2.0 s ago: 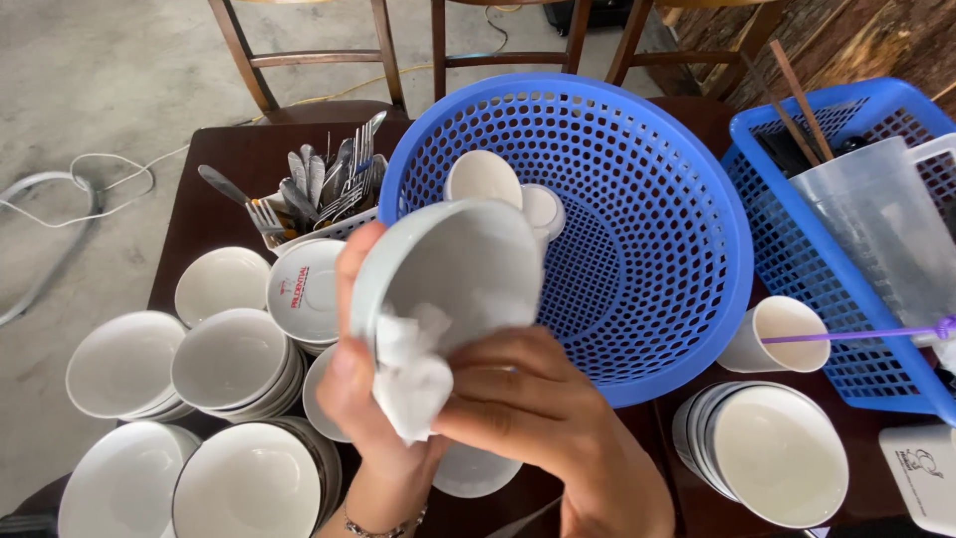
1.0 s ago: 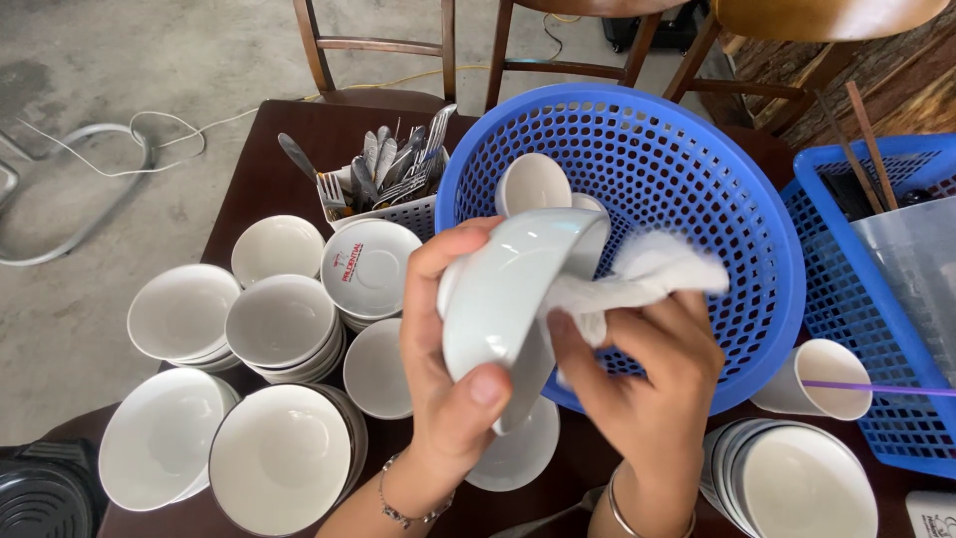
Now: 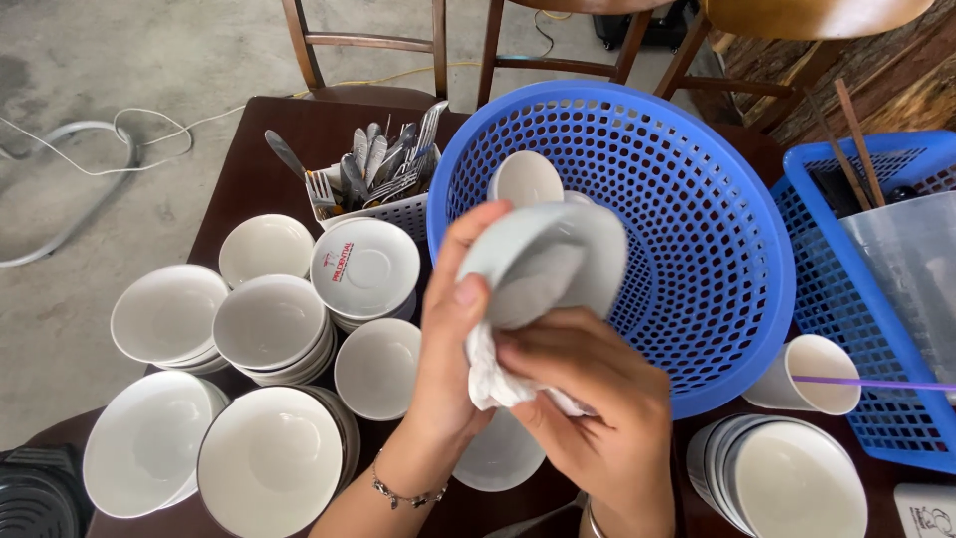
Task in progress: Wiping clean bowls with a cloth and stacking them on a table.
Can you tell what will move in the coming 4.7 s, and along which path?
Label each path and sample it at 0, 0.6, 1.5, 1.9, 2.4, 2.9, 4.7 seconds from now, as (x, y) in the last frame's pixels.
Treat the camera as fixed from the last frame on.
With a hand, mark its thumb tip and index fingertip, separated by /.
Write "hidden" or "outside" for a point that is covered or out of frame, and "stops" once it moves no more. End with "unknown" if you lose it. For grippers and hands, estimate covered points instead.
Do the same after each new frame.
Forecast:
pale blue-white bowl: (545, 272) (640, 316) (610, 291) (619, 285) (634, 343) (622, 271) outside
white wiping cloth: (500, 377) (794, 267) (750, 315) (750, 312) (679, 314) (729, 264) hidden
left hand: (468, 279)/(495, 210) (645, 389)/(610, 275) (481, 252)/(531, 207) (552, 276)/(573, 263) (592, 349)/(577, 366) (469, 262)/(542, 244) (430, 319)/(458, 306)
right hand: (498, 381)/(507, 343) (640, 290)/(713, 301) (693, 349)/(681, 290) (729, 311)/(740, 297) (705, 391)/(606, 308) (654, 369)/(677, 285) outside

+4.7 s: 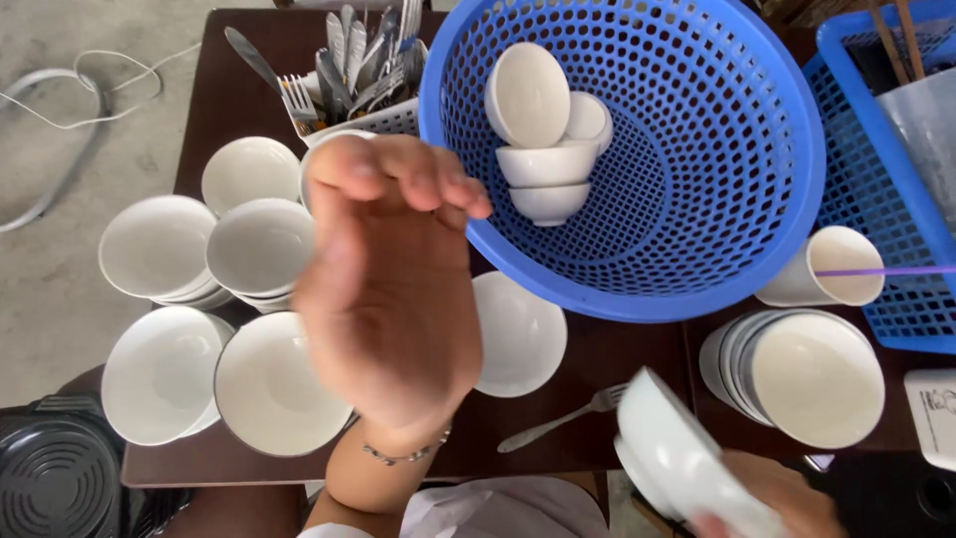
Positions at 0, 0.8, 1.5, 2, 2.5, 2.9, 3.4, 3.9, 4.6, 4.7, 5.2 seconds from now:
pale blue-white bowl: (680, 463) (614, 440) stops
cream ceramic bowl: (527, 96) (527, 96) (508, 128) hidden (523, 250) (547, 224) (603, 259) (604, 259) hidden hidden hidden
white wiping cloth: hidden (658, 358) (670, 319) (686, 270) (708, 343) (780, 256) (673, 272) (629, 223) (751, 335) (745, 326) (715, 351)
left hand: (350, 244)/(395, 226) (319, 286)/(370, 291) (351, 249)/(378, 230) (461, 179)/(417, 95) (410, 174)/(522, 140) (410, 231)/(527, 186) (499, 259)/(541, 169) (515, 257)/(549, 158) (607, 328)/(600, 177) (615, 316)/(605, 180) (589, 275)/(600, 172)
right hand: (674, 488)/(701, 452) (665, 360)/(645, 336) (519, 128)/(526, 134) (674, 202)/(657, 191) (769, 327)/(684, 293) (752, 268)/(886, 282) (624, 263)/(688, 291) (605, 300)/(648, 251) (627, 379)/(645, 295) (633, 339)/(665, 262) (586, 329)/(648, 274)

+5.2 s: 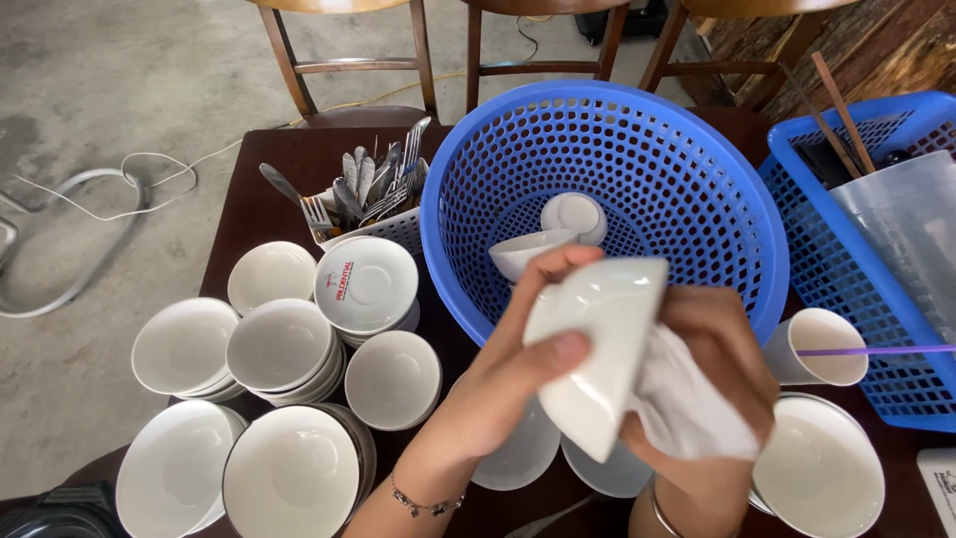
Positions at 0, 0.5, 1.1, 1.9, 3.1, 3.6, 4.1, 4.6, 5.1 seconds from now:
cream ceramic bowl: (595, 351) (549, 322) (581, 347) (557, 341) (540, 309) (564, 325) (621, 334) (588, 332) (518, 279)
white wiping cloth: (687, 400) (675, 343) (663, 279) (581, 398) hidden (672, 406) (762, 300) (692, 247) (656, 325)
left hand: (575, 335)/(587, 253) (539, 317)/(545, 238) (571, 348)/(582, 261) (527, 301)/(598, 264) (549, 333)/(507, 236) (530, 334)/(534, 222) (566, 360)/(580, 290) (618, 376)/(586, 361) (454, 323)/(494, 278)
right hand: (580, 382)/(628, 335) (561, 395)/(557, 357) (587, 363)/(616, 302) (554, 408)/(589, 346) (538, 413)/(548, 370) (558, 447)/(597, 352) (776, 319)/(736, 286) (655, 385)/(624, 302) (512, 447)/(486, 366)

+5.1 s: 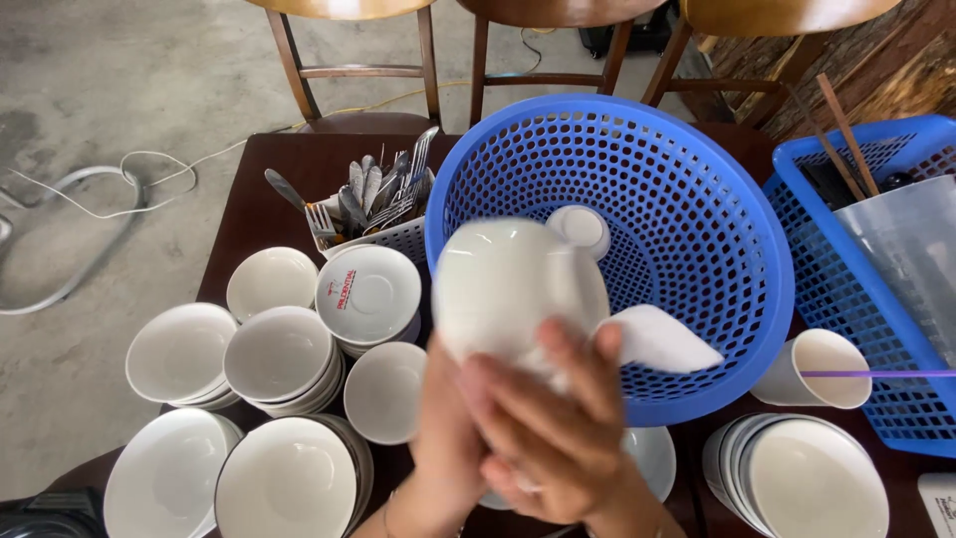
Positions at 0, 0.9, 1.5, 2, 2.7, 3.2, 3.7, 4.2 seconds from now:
cream ceramic bowl: (515, 296) (598, 478) (629, 438) (636, 460) stops
cream ceramic bowl: (540, 273) (540, 273) (540, 273) (540, 273) (558, 244) (579, 358) (755, 344) (753, 309)
white wiping cloth: (651, 339) (661, 454) (611, 492) (690, 416) (637, 258) (743, 398) hidden hidden
left hand: (450, 337)/(490, 291) (570, 463)/(592, 423) (464, 405)/(489, 332) (479, 424)/(500, 345) (511, 292)/(467, 222) (605, 408)/(539, 208) (731, 476)/(710, 249) (738, 433)/(692, 240)
right hand: (508, 463)/(482, 380) outside (587, 485)/(617, 472) (653, 391)/(664, 368) (573, 263)/(591, 237) (738, 379)/(763, 320) (710, 337)/(809, 325) (670, 421)/(697, 364)

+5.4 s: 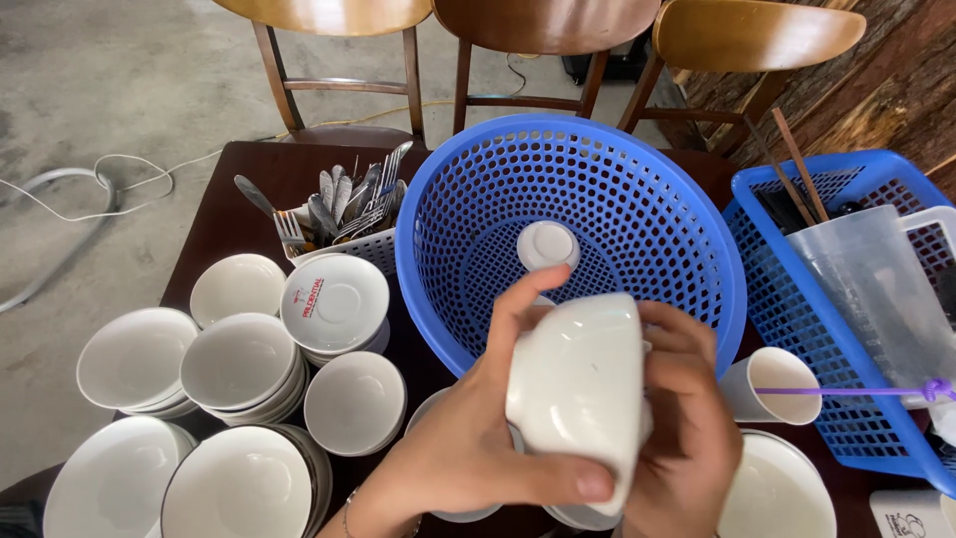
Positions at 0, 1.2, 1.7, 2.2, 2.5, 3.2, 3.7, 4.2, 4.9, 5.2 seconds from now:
cream ceramic bowl: (580, 396) (533, 368) (577, 393) (599, 407) (588, 406) (583, 404) (530, 377) (581, 410) (574, 426) (575, 410)
white wiping cloth: (644, 418) (599, 497) (636, 299) (638, 344) (640, 374) (644, 456) (608, 423) (644, 443) (667, 433) (677, 429)
left hand: (620, 494)/(554, 266) (560, 441)/(506, 257) (615, 490)/(559, 288) (627, 474)/(576, 282) (630, 510)/(583, 289) (587, 452)/(595, 305) (549, 447)/(547, 275) (604, 456)/(614, 316) outside/(583, 329) (601, 476)/(601, 333)
right hand: (558, 423)/(611, 366) (560, 448)/(555, 414) (605, 364)/(639, 327) (579, 414)/(612, 381) (575, 443)/(591, 383) (562, 412)/(600, 362) (566, 432)/(579, 376) (585, 398)/(625, 360) (569, 396)/(602, 346) (580, 388)/(619, 347)

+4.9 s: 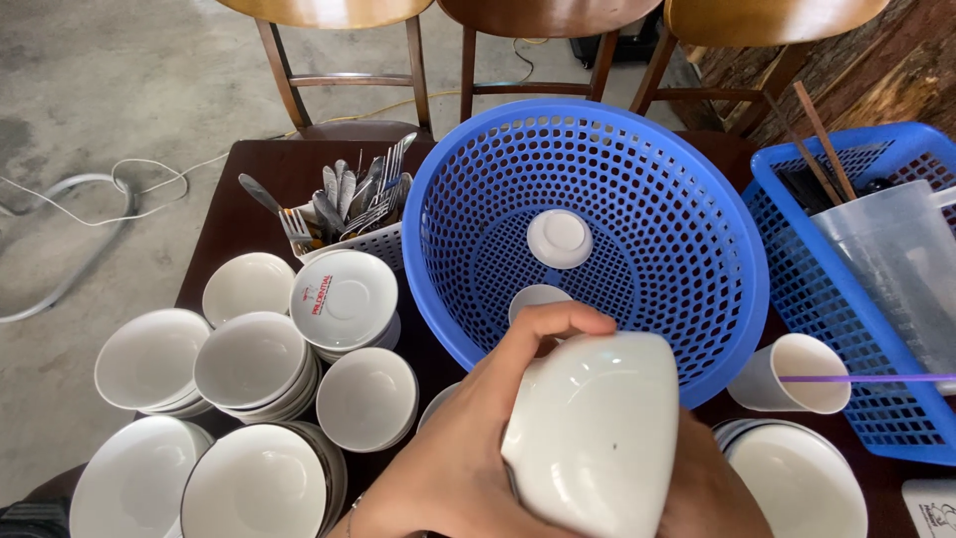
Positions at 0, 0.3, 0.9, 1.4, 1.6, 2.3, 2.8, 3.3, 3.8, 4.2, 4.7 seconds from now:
cream ceramic bowl: (595, 433) (597, 418) (607, 421) (595, 413) (605, 413) (593, 385) (561, 355) (577, 400) (555, 339) (640, 371) (591, 342)
white wiping cloth: (691, 432) (701, 428) (699, 479) (718, 394) (715, 334) hidden hidden hidden (628, 389) (778, 347) (692, 350)
left hand: outside/(603, 321) (621, 483)/(622, 325) (625, 512)/(628, 323) (622, 515)/(606, 311) (632, 525)/(608, 307) (620, 502)/(587, 282) (602, 455)/(555, 265) (599, 440)/(594, 299) (593, 432)/(556, 253) (581, 392)/(583, 306) (565, 310)/(569, 344)
right hand: (585, 389)/(621, 338) (597, 381)/(640, 340) (602, 507)/(591, 439) (570, 438)/(608, 385) (618, 379)/(663, 330) (594, 409)/(600, 356) (569, 413)/(577, 353) (592, 358)/(624, 322) (588, 442)/(583, 344) (768, 396)/(722, 349) (676, 371)/(699, 314)

